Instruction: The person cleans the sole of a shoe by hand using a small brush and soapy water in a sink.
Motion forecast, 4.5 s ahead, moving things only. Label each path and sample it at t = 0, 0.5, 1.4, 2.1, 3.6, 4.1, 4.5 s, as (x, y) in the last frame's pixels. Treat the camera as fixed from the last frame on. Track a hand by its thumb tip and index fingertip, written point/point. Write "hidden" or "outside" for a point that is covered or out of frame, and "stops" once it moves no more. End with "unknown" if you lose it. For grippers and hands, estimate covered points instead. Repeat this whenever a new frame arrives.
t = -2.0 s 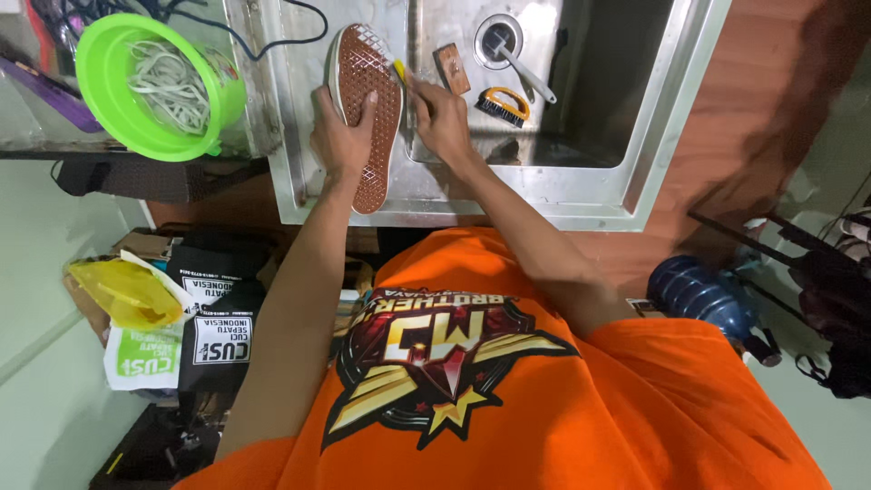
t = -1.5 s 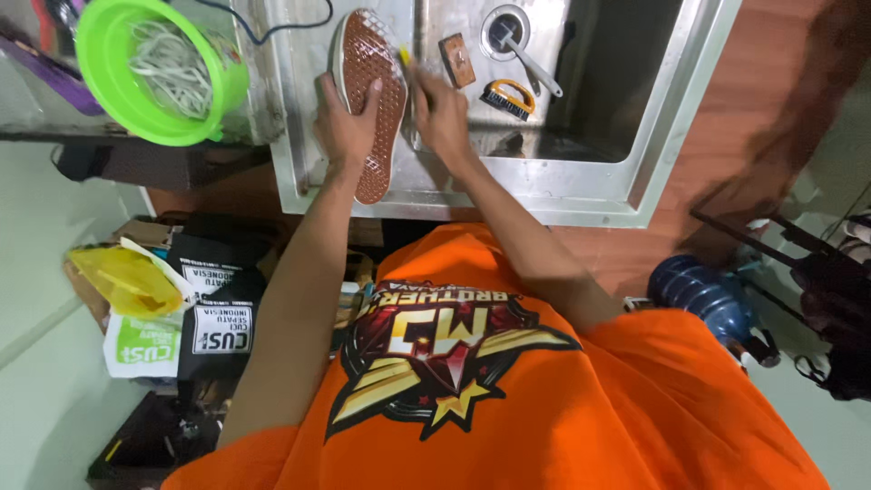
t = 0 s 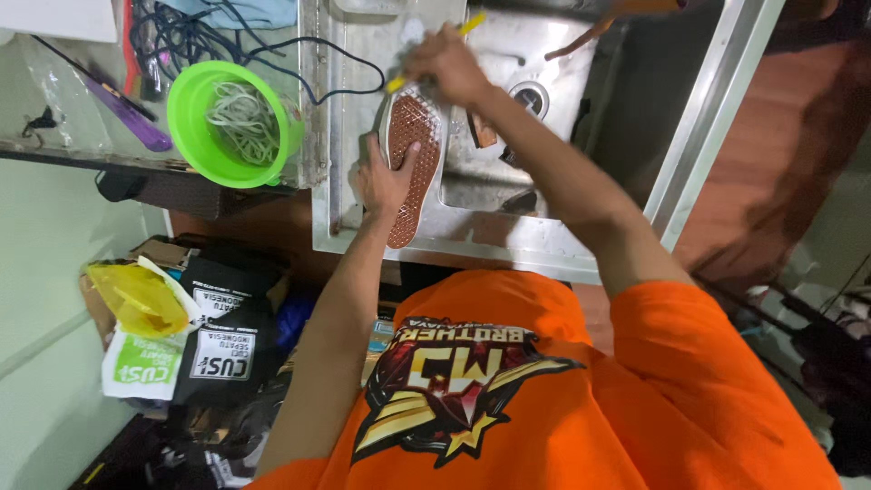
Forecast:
yellow toothbrush: (433, 54) (428, 71) (451, 71) (433, 106) (428, 129) (436, 126) (432, 143)
right hand: (410, 77)/(400, 80) (419, 89)/(395, 91) (443, 90)/(416, 105) (418, 126)/(406, 128) (424, 142)/(414, 135) (430, 135)/(415, 122) (427, 159)/(412, 150)

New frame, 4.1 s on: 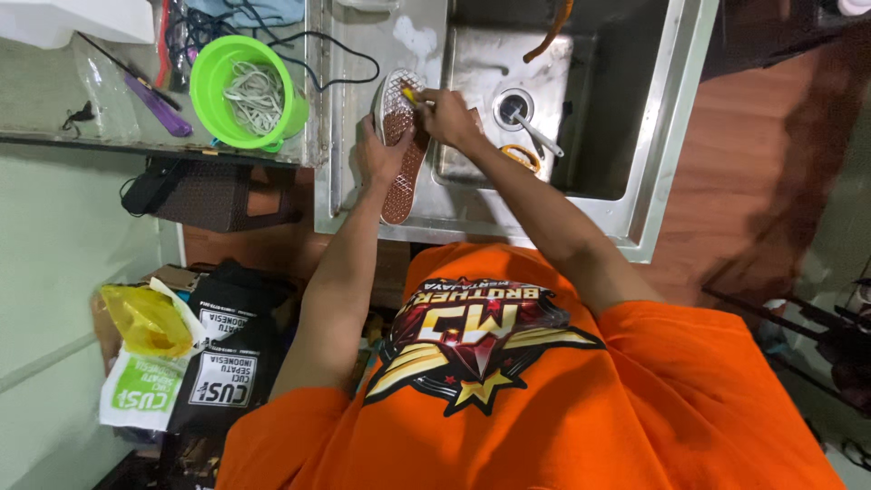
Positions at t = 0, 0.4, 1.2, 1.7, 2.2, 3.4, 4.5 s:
yellow toothbrush: (425, 102) (421, 111) (400, 135) (409, 140) (409, 139) (407, 144) (436, 129)
left hand: (411, 128)/(370, 113) (404, 126)/(373, 112) (371, 126)/(369, 112) (372, 136)/(376, 110) (371, 136)/(373, 112) (366, 121)/(380, 119) (371, 126)/(374, 125)
right hand: (420, 110)/(406, 100) (416, 125)/(402, 120) (398, 135)/(389, 126) (398, 144)/(389, 139) (403, 142)/(396, 136) (398, 147)/(389, 141) (421, 128)/(412, 123)

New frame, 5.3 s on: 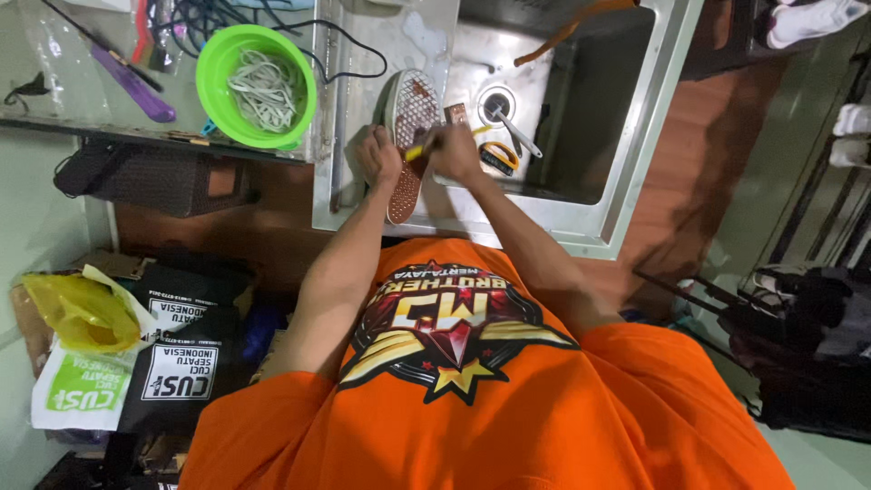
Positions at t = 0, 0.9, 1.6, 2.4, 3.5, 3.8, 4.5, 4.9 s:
yellow toothbrush: (446, 142) (466, 112) (445, 90) (426, 80) (426, 121) (432, 77) (431, 107) (441, 123)
left hand: (382, 141)/(381, 134) (389, 131)/(388, 129) (391, 122)/(395, 124) (385, 130)/(386, 130) (380, 128)/(381, 129) (382, 130)/(376, 124) (383, 121)/(384, 120) (395, 128)/(397, 132)
right hand: (438, 146)/(435, 141) (463, 120)/(467, 122) (434, 90)/(432, 93) (426, 82)/(423, 83) (425, 127)/(422, 122) (428, 82)/(426, 80) (435, 111)/(428, 105) (444, 130)/(434, 117)

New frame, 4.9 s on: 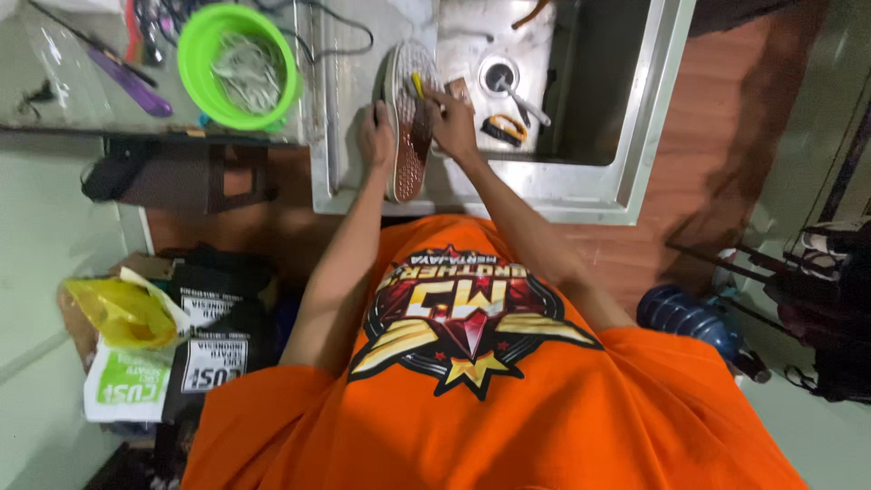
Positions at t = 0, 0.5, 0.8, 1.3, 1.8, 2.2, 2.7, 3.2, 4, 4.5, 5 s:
sneaker with brown waffle sole: (410, 117) (411, 123) (413, 124) (408, 118) (404, 106) (403, 115) (402, 118) (396, 116) (398, 129) (396, 136) (396, 142)
yellow toothbrush: (427, 97) (424, 122) (426, 119) (415, 129) (408, 122) (402, 130) hidden hidden (502, 64) (508, 56) (514, 44)
left hand: (381, 107)/(387, 112) (376, 117)/(391, 130) (378, 119)/(389, 133) (374, 116)/(386, 134) (374, 114)/(385, 129) (374, 113)/(381, 127) (375, 113)/(384, 126) (364, 115)/(374, 134) (365, 123)/(377, 146) (363, 135)/(379, 156) (361, 141)/(378, 160)
right hand: (432, 104)/(419, 91) (436, 132)/(421, 121) (434, 131)/(423, 122) (426, 140)/(411, 123) (414, 134)/(401, 115) (408, 138)/(396, 122) (490, 37)/(487, 41) unknown

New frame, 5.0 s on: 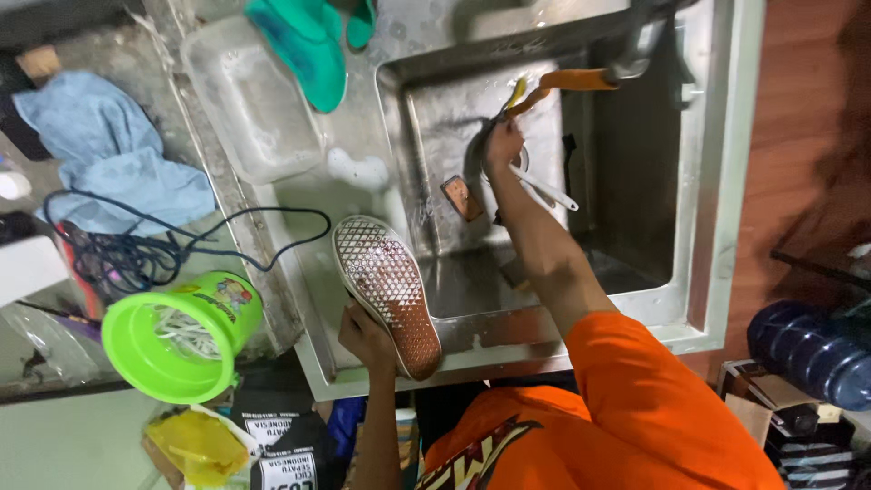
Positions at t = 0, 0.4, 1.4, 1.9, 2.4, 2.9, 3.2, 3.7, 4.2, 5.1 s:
sneaker with brown waffle sole: (386, 291) (381, 280) (378, 283) (384, 273) (376, 269) (373, 290) (373, 280) (379, 281) (377, 276) (372, 280)
yellow toothbrush: (510, 103) (510, 145) hidden hidden (418, 304) (413, 314) (414, 312) (416, 330) (415, 323) (424, 300)
left hand: (346, 306)/(371, 318) (347, 293)/(364, 294) (340, 297)/(360, 297) (341, 287)/(358, 289) (345, 289)/(365, 295) (338, 306)/(360, 307) (339, 299)/(360, 297) stops
right hand: (520, 115)/(507, 116) (520, 165)/(572, 136) (477, 132)/(463, 111) (281, 154)/(264, 140) (438, 313)/(435, 310) (428, 326)/(419, 324) (433, 325)/(412, 312) (444, 334)/(422, 328) (424, 330)/(414, 319) (429, 312)/(419, 300)

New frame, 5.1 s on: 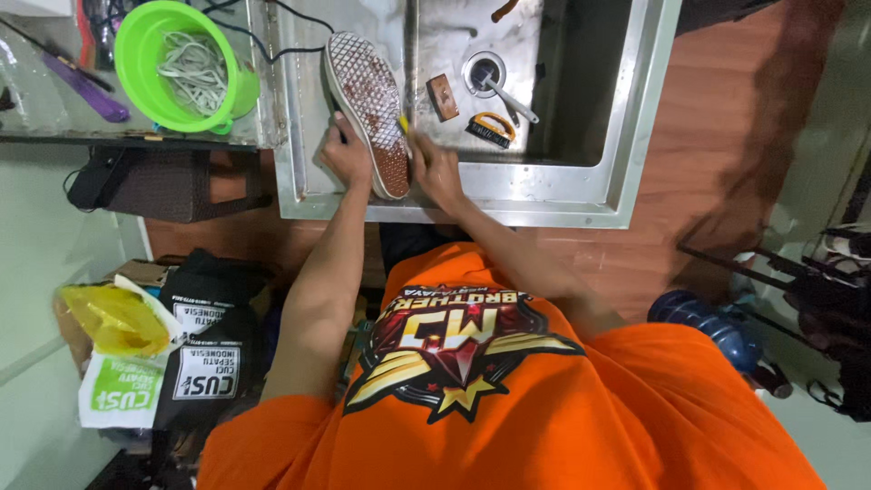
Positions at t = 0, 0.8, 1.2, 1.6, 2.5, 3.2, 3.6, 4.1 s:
yellow toothbrush: (411, 135) (412, 118) (387, 133) (384, 136) (353, 93) (383, 144) (396, 181) (404, 196)
right hand: (413, 145)/(407, 135) (412, 117)/(410, 117) (388, 143)/(381, 141) (390, 149)/(379, 131) (371, 108)/(358, 95) (389, 153)/(378, 140) (407, 188)/(394, 169) (421, 204)/(407, 193)

